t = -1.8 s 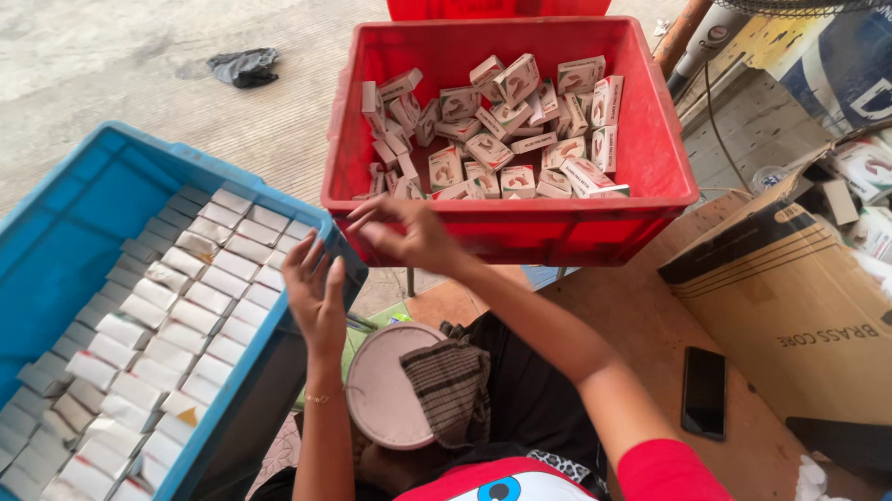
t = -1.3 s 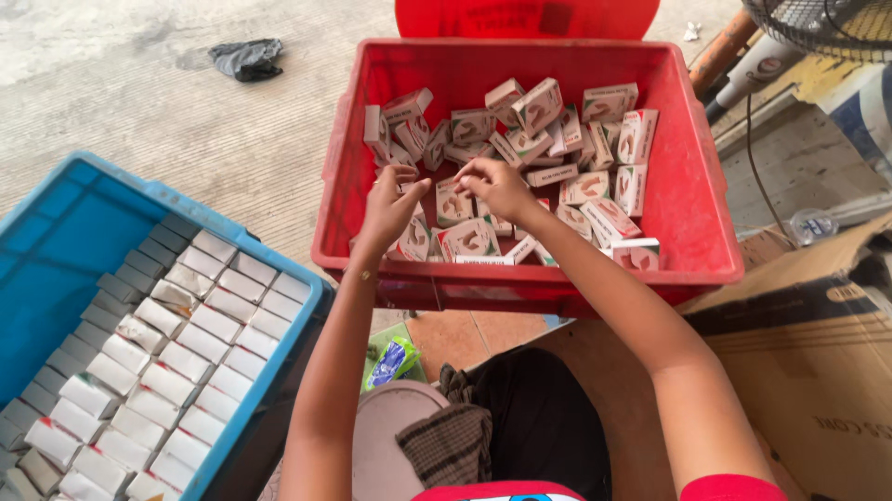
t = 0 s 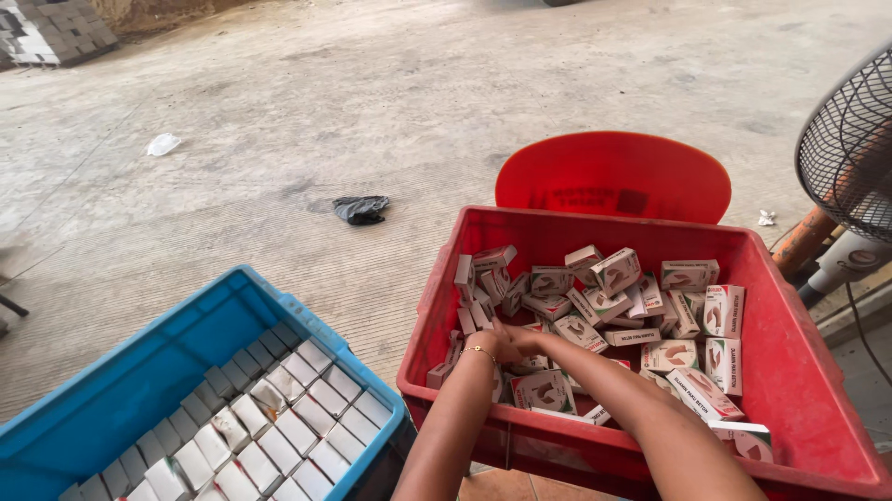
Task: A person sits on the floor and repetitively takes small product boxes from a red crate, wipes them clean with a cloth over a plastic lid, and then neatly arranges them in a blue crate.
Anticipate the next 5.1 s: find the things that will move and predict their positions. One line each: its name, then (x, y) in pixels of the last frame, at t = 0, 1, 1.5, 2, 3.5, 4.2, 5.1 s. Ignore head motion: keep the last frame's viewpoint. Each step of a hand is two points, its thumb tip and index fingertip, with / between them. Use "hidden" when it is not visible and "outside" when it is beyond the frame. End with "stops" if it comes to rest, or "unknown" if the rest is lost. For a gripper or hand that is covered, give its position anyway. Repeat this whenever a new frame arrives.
small white product box with red print: hidden (454, 362) outside outside outside stops
left hand: (536, 380)/(496, 320) (458, 387)/(429, 342) outside outside outside outside outside
right hand: (481, 366)/(469, 335) (533, 389)/(495, 347) outside outside outside outside outside

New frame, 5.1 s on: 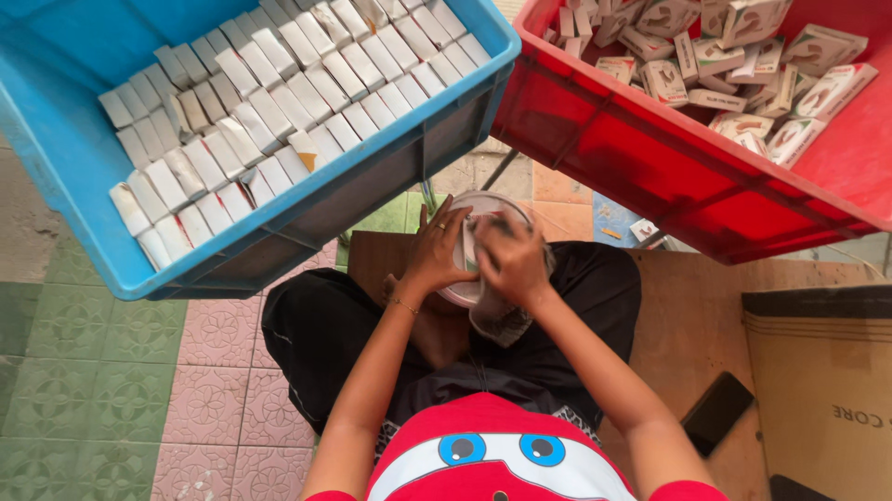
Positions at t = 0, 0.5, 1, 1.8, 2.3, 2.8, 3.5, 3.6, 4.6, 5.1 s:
small white product box with red print: (474, 244) (481, 234) (485, 230) (481, 238) (482, 235) (485, 233) (479, 242) (481, 225) stops
right hand: (479, 258)/(474, 238) (486, 254)/(482, 239) (462, 285)/(462, 269) (492, 250)/(489, 235) (490, 260)/(485, 244) (482, 289)/(471, 273) (495, 241)/(485, 217) (477, 261)/(467, 239) (492, 283)/(478, 273) (474, 272)/(473, 266)

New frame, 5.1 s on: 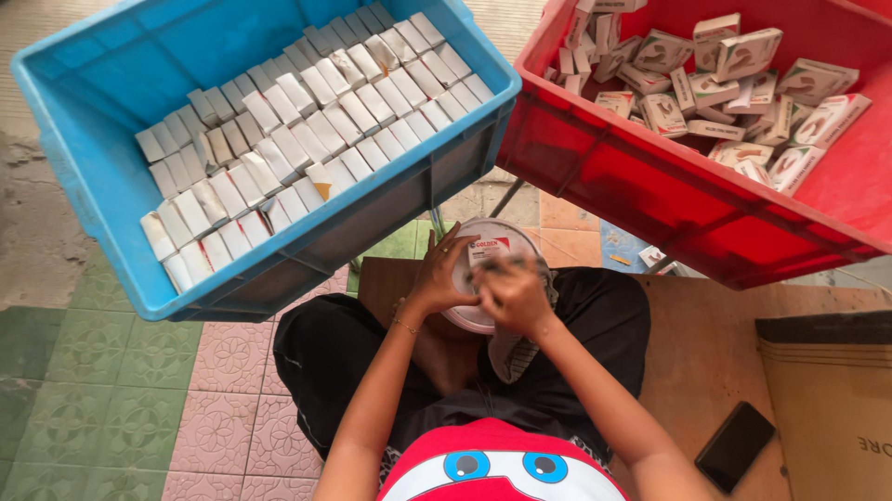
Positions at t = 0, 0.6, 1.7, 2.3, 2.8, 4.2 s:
small white product box with red print: (488, 256) (486, 262) (488, 262) (486, 266) (477, 271) (490, 265)
right hand: (479, 296)/(477, 290) (476, 300)/(481, 303) (496, 305)/(477, 285) (484, 333)/(470, 290) (492, 295)/(481, 269) (487, 320)/(471, 306)

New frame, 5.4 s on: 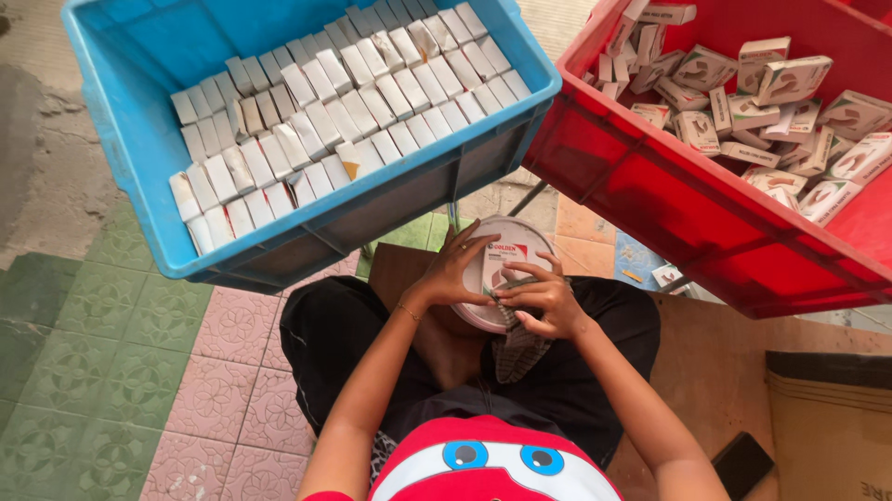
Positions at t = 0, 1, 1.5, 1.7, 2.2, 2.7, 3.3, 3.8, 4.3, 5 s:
small white product box with red print: (503, 269) (498, 270) (506, 258) (489, 271) (503, 268) (522, 273) (501, 254) (503, 255) (497, 274) (499, 273)
brown checked cloth: (520, 335) (526, 319) (525, 314) (515, 326) (523, 338) (535, 332) stops
left hand: (494, 316)/(500, 246) (493, 315)/(501, 246) (486, 311)/(500, 244) (487, 313)/(499, 245) (494, 316)/(496, 244) (522, 309)/(532, 241) (504, 312)/(509, 239) (504, 306)/(509, 243) (506, 307)/(505, 240) (509, 312)/(508, 243)
right hand: (516, 322)/(502, 314) (527, 291)/(514, 261) (472, 319)/(474, 276) (483, 302)/(490, 261) (514, 309)/(509, 298) (553, 288)/(549, 276) (513, 315)/(492, 287) (484, 317)/(485, 306) (507, 299)/(490, 261) (515, 304)/(488, 278)

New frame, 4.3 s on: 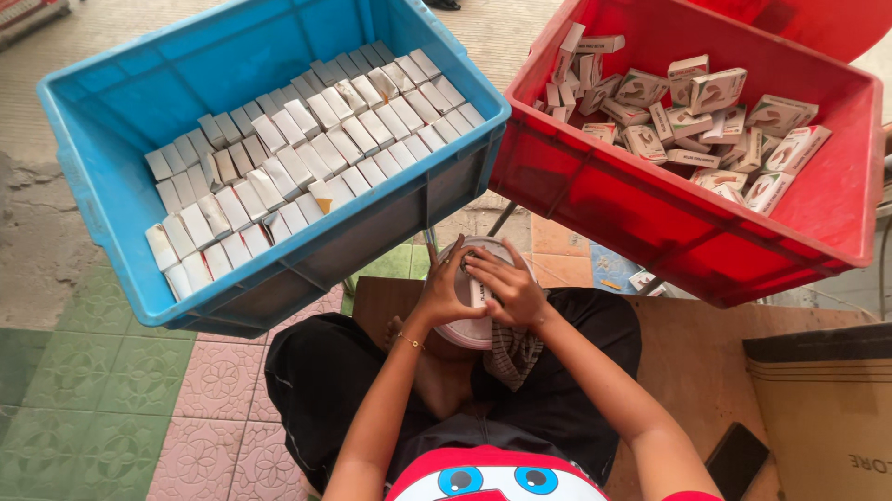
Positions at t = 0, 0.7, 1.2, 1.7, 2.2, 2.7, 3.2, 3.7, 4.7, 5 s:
brown checked cloth: (514, 341) (511, 340) (507, 335) (509, 342) (509, 340) (514, 338) (518, 328) stops
left hand: (489, 320)/(480, 257) (492, 326)/(483, 259) (495, 326)/(482, 259) (487, 324)/(484, 260) (494, 328)/(484, 259) (495, 331)/(489, 261) (477, 331)/(487, 257) (452, 328)/(460, 259) (482, 327)/(466, 264) (479, 312)/(466, 261)
right hand: (487, 310)/(468, 276) (495, 315)/(467, 294) (505, 289)/(478, 270) (495, 327)/(473, 316) (496, 307)/(480, 287) (503, 303)/(480, 284) (480, 344)/(461, 316) (461, 358)/(447, 315) (473, 316)/(458, 295) (454, 335)/(451, 311)

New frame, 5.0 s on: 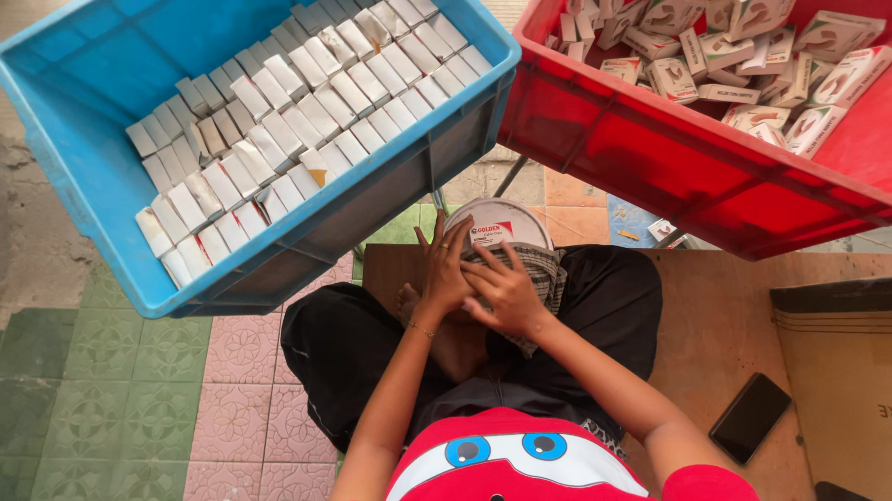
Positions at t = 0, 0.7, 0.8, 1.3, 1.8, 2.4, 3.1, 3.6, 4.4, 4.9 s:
small white product box with red print: (492, 241) (491, 244) (487, 250) (487, 244) (481, 252) (482, 249) (487, 253) (481, 255) (485, 244) (488, 256)
left hand: (490, 282)/(475, 229) (495, 291)/(476, 231) (496, 291)/(475, 231) (497, 290)/(476, 231) (496, 290)/(474, 229) (491, 290)/(474, 227) (495, 296)/(470, 229) (493, 297)/(472, 230) (488, 297)/(472, 230) (488, 302)/(473, 232)
right hand: (464, 308)/(460, 283) (493, 274)/(483, 254) (501, 260)/(495, 238) (487, 270)/(473, 256) (489, 265)/(476, 243) (496, 269)/(493, 233) (514, 281)/(504, 264) (499, 258)/(488, 244) (485, 298)/(469, 288) (513, 257)/(498, 244)

